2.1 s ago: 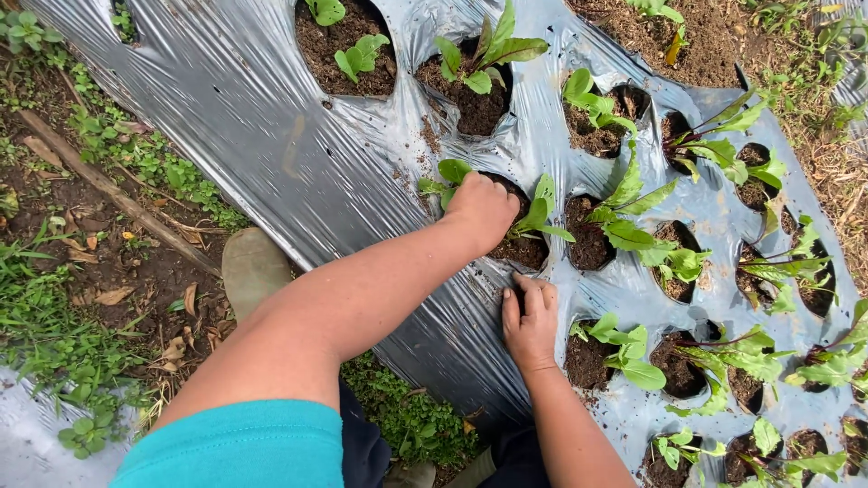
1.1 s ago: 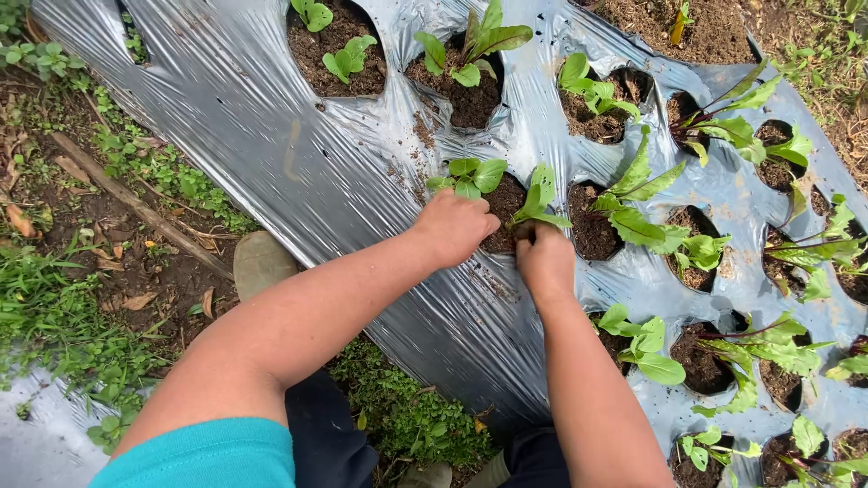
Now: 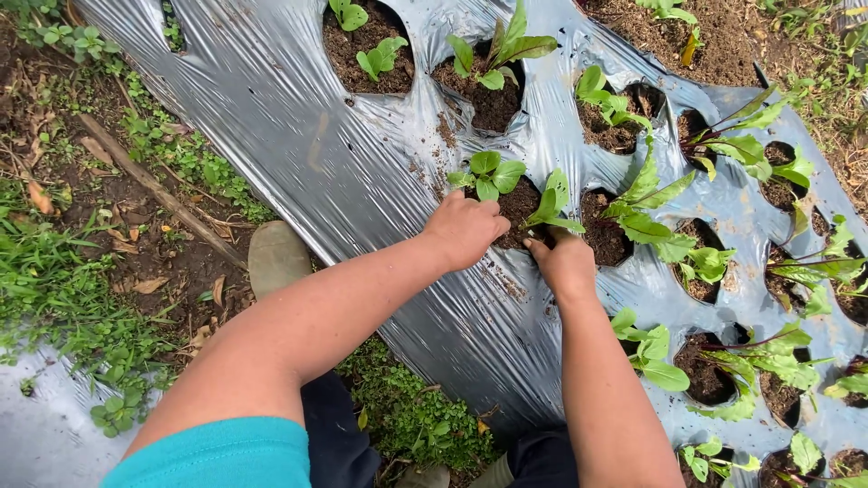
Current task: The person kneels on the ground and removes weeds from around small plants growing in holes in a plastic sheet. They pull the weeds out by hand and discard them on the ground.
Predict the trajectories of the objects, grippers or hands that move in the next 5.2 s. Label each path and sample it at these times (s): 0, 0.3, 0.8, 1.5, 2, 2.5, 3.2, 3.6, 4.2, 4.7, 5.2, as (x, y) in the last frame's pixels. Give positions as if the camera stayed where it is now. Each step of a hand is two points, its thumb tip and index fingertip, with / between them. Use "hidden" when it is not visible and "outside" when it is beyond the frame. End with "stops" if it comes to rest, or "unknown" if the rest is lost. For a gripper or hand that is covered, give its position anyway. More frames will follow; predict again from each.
small clump of weeds with soil: hidden hidden (477, 328) (503, 293) (507, 295) (498, 299) hidden hidden hidden hidden hidden
left hand: (490, 229)/(492, 236) (490, 231)/(491, 236) (476, 286)/(489, 280) (433, 198)/(443, 146) (424, 206)/(444, 155) outside outside outside outside outside outside
right hand: (526, 241)/(547, 233) (528, 244)/(533, 239) (491, 343)/(483, 317) (481, 284)/(495, 294) (484, 285)/(499, 299) (478, 285)/(491, 301) (442, 90)/(452, 75) (472, 133)/(489, 128) (489, 97)/(495, 106) (409, 75)/(404, 62) (360, 71)/(373, 29)

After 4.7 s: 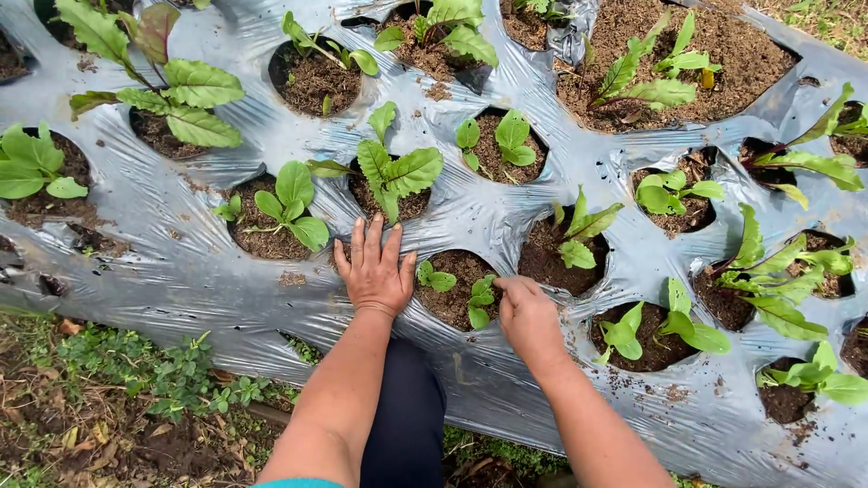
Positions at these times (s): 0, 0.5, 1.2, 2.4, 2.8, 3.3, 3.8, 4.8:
left hand: (415, 253)/(399, 225) (412, 254)/(399, 227) (453, 302)/(467, 279) (400, 252)/(390, 218) (398, 233)/(367, 167) (398, 243)/(374, 183) (409, 264)/(395, 214) (406, 257)/(396, 203)
right hand: (507, 292)/(495, 282) (451, 291)/(442, 253) (470, 340)/(456, 333) (425, 245)/(404, 228) (402, 210)/(411, 205) (393, 222)/(395, 213) (519, 358)/(522, 340) (497, 352)/(519, 343)

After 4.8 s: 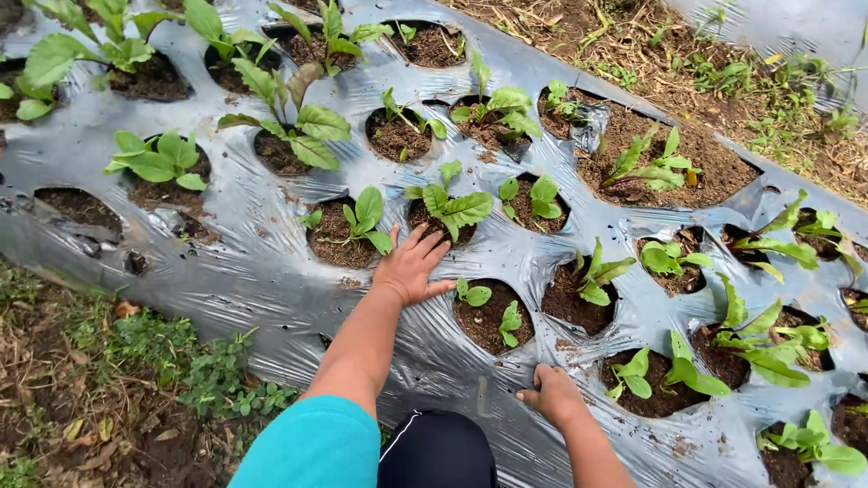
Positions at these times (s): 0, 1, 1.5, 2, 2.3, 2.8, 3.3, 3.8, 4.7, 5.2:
left hand: (453, 285)/(448, 242) (444, 384)/(424, 297) (298, 352)/(266, 290) (292, 238)/(308, 226) (277, 219)/(290, 215) (304, 221)/(309, 224) (293, 223)/(308, 218) (295, 225)/(315, 209) (334, 235)/(355, 234) (317, 246)/(332, 240)
right hand: (517, 395)/(538, 388) (521, 381)/(538, 375) (517, 383)/(540, 376) (392, 313)/(394, 299) (335, 263)/(330, 256) (346, 255)/(337, 227) (341, 267)/(333, 255) (360, 234)/(347, 221) (381, 279)/(375, 277) (363, 239)/(362, 230)

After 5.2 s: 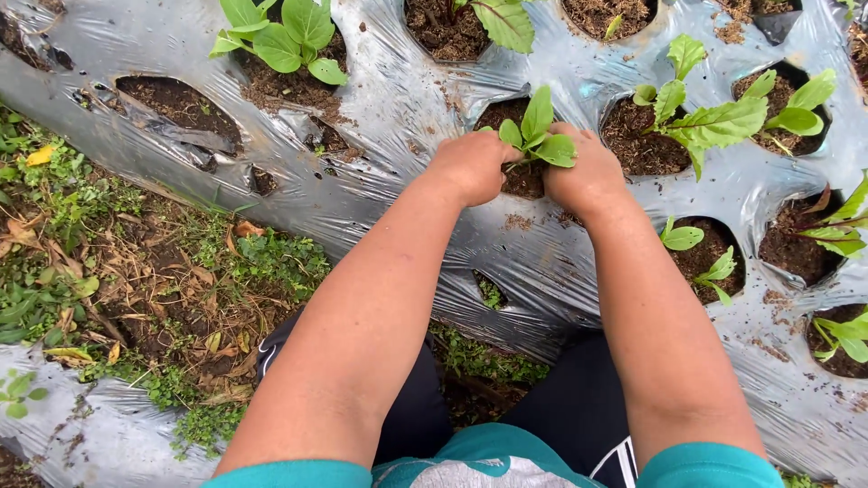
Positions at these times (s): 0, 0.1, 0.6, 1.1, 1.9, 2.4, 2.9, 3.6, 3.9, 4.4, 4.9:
left hand: (502, 173)/(514, 161) (506, 173)/(512, 166) (506, 183)/(508, 189) (600, 178)/(606, 163) (644, 183)/(646, 140) (643, 185)/(634, 162) (653, 174)/(657, 139) (676, 204)/(657, 160) (674, 181)/(645, 100) (666, 190)/(631, 149) (658, 206)/(620, 130)
right hand: (546, 158)/(539, 143) (550, 185)/(543, 169) (581, 201)/(561, 186) (617, 160)/(607, 123) (638, 138)/(662, 90) (642, 136)/(646, 125) (645, 163)/(646, 153) (719, 178)/(723, 170) (664, 138)/(661, 131) (664, 161)/(660, 163) (673, 169)/(661, 158)

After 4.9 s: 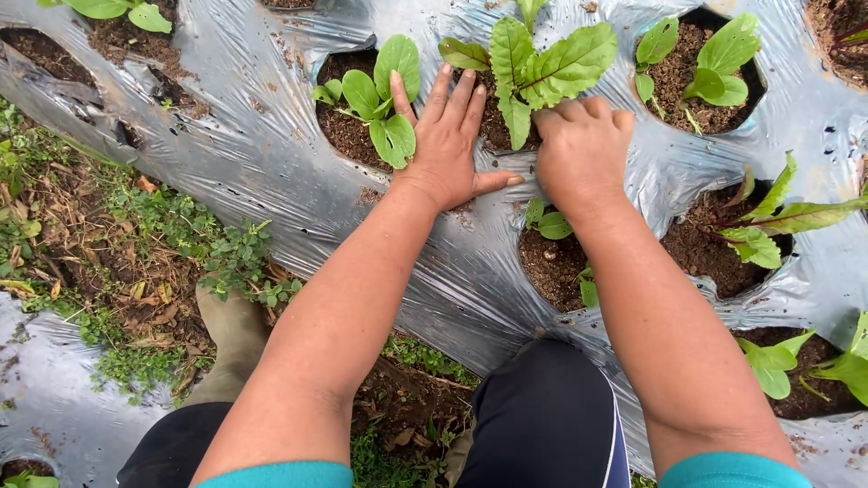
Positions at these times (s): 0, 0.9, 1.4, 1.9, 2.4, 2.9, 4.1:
left hand: (522, 181)/(484, 88) (521, 183)/(482, 96) (524, 250)/(514, 179) (525, 336)/(515, 262) (533, 346)/(530, 276) (537, 343)/(530, 275) (569, 311)/(577, 266)
right hand: (549, 138)/(540, 125) (540, 122)/(547, 122) (580, 225)/(571, 193) (570, 254)/(555, 243) (555, 279)/(545, 261) (665, 360)/(666, 338) (585, 294)/(596, 279)

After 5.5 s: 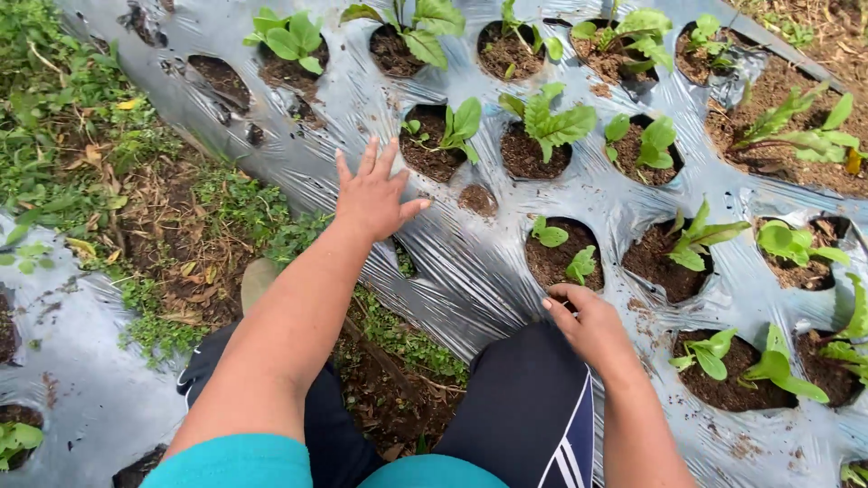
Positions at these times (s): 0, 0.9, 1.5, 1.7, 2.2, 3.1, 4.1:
left hand: (431, 201)/(406, 175) (384, 101)/(380, 95) (385, 104)/(373, 97) (381, 102)/(371, 93) (344, 106)/(346, 109) (341, 145)/(361, 111) (398, 97)/(407, 45)
right hand: (547, 300)/(549, 291) (444, 272)/(462, 247) (395, 191)/(420, 202) (401, 187)/(418, 196) (399, 193)/(421, 197) (395, 77)/(412, 74) (435, 63)/(429, 62)

